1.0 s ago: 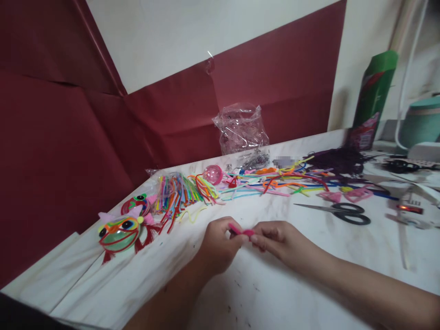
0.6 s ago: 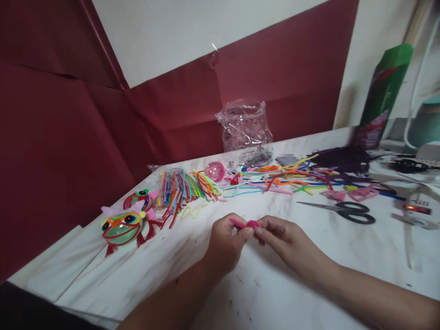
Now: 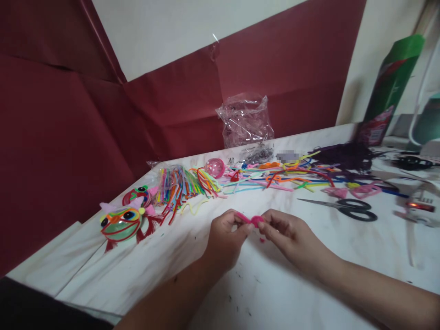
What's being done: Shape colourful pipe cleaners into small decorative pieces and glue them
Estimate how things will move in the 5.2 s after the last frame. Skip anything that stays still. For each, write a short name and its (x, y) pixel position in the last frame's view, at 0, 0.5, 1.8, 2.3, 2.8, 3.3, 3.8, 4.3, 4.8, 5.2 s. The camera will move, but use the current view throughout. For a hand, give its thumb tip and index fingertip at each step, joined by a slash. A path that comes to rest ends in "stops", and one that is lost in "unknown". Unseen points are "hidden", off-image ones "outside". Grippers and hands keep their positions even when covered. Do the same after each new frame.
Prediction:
pink coiled pipe cleaner: (256, 221) (257, 217) (256, 219) (254, 228) (254, 223) (250, 222) (257, 220) (257, 222) (255, 224) (255, 231)
left hand: (252, 226)/(250, 229) (254, 224)/(252, 225) (251, 225)/(251, 231) (253, 229)/(249, 235) (252, 227)/(250, 234) (250, 225)/(246, 232) (256, 227)/(252, 231) (252, 226)/(249, 231) (251, 227)/(249, 233) (254, 234)/(253, 241)
right hand: (258, 222)/(262, 235) (259, 218)/(265, 234) (259, 224)/(262, 236) (255, 231)/(263, 242) (258, 226)/(261, 238) (255, 227)/(256, 236) (261, 223)/(266, 237) (257, 226)/(265, 239) (256, 229)/(261, 241) (257, 238)/(264, 251)

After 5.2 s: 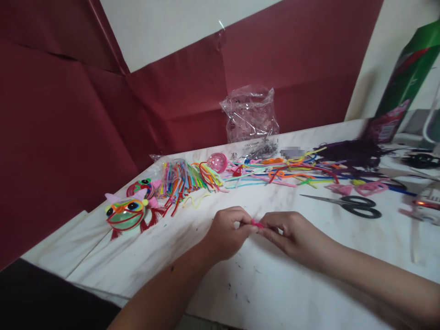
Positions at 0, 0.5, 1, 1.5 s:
right hand: (258, 230)/(264, 243) (259, 221)/(261, 231) (258, 215)/(261, 227) (256, 221)/(256, 231)

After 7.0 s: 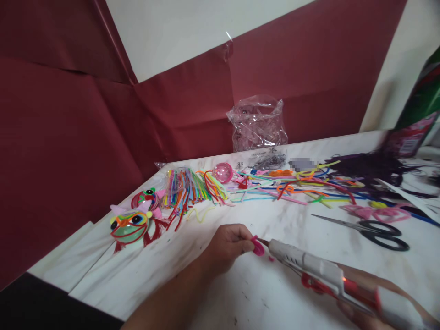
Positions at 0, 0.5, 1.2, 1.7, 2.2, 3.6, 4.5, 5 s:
white hot glue gun: hidden hidden (351, 230) outside outside stops
left hand: (260, 246)/(256, 249) (260, 248)/(254, 250) (255, 239)/(250, 246) (256, 241)/(251, 249) (262, 253)/(259, 255) (255, 245)/(254, 252) (254, 253)/(255, 261) (257, 249)/(255, 258)

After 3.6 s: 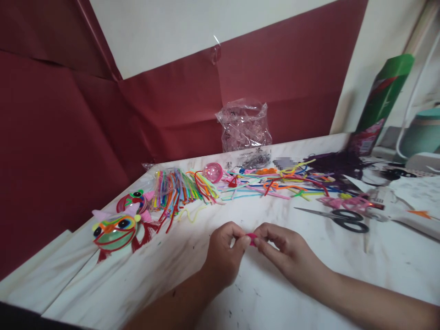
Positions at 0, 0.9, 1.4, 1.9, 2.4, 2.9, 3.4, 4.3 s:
left hand: (247, 238)/(247, 245) (246, 246)/(247, 254) (248, 242)/(247, 251) (253, 242)/(250, 253) (253, 243)/(252, 250) (249, 243)/(248, 252) (251, 245)/(251, 251) (252, 248)/(252, 252)
right hand: (255, 240)/(254, 249) (255, 242)/(257, 252) (259, 247)/(260, 252) (265, 252)/(265, 254) (263, 249)/(262, 253) (261, 248)/(261, 252) stops

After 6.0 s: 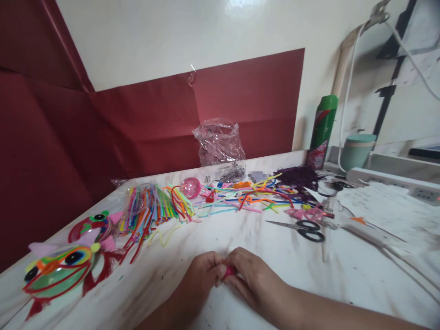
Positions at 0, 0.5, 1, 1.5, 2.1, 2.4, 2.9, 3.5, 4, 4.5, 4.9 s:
pink coiled pipe cleaner: (229, 271) (228, 273) (225, 269) (227, 267) (228, 270) (228, 272) (223, 266) (226, 268) (226, 268) (225, 263) (224, 261)
left hand: (226, 267)/(218, 278) (228, 269)/(218, 280) (220, 269)/(219, 276) (225, 271)/(224, 278) (221, 269)/(222, 279) (221, 270)/(222, 281) (217, 264)/(217, 271) (223, 271)/(223, 281) (223, 271)/(220, 281) (222, 264)/(219, 272) (218, 256)/(217, 268)
right hand: (227, 276)/(225, 279) (228, 277)/(226, 283) (225, 269)/(229, 280) (229, 267)/(233, 279) (229, 269)/(230, 280) (230, 272)/(233, 283) (227, 263)/(226, 271) (226, 268)/(232, 281) (226, 270)/(231, 282) (227, 259)/(229, 273) (227, 258)/(232, 272)

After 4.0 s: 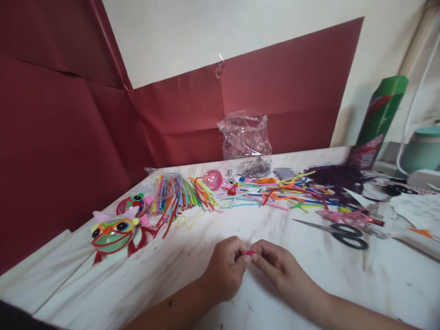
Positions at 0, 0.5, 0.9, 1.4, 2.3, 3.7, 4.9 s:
pink coiled pipe cleaner: (250, 253) (249, 249) (249, 246) (249, 247) (250, 262) hidden hidden
light green pipe cleaner: hidden hidden hidden hidden hidden (286, 140) (254, 237)
left hand: (247, 256)/(245, 263) (247, 249)/(243, 256) (243, 241)/(241, 252) (244, 242)/(240, 254) (244, 251)/(244, 261) (246, 261)/(246, 259) (224, 242)/(229, 247)
right hand: (251, 254)/(255, 266) (252, 245)/(253, 258) (252, 244)/(256, 258) (253, 242)/(258, 259) (253, 259)/(256, 267) (271, 157)/(268, 160) (281, 239)/(281, 240)

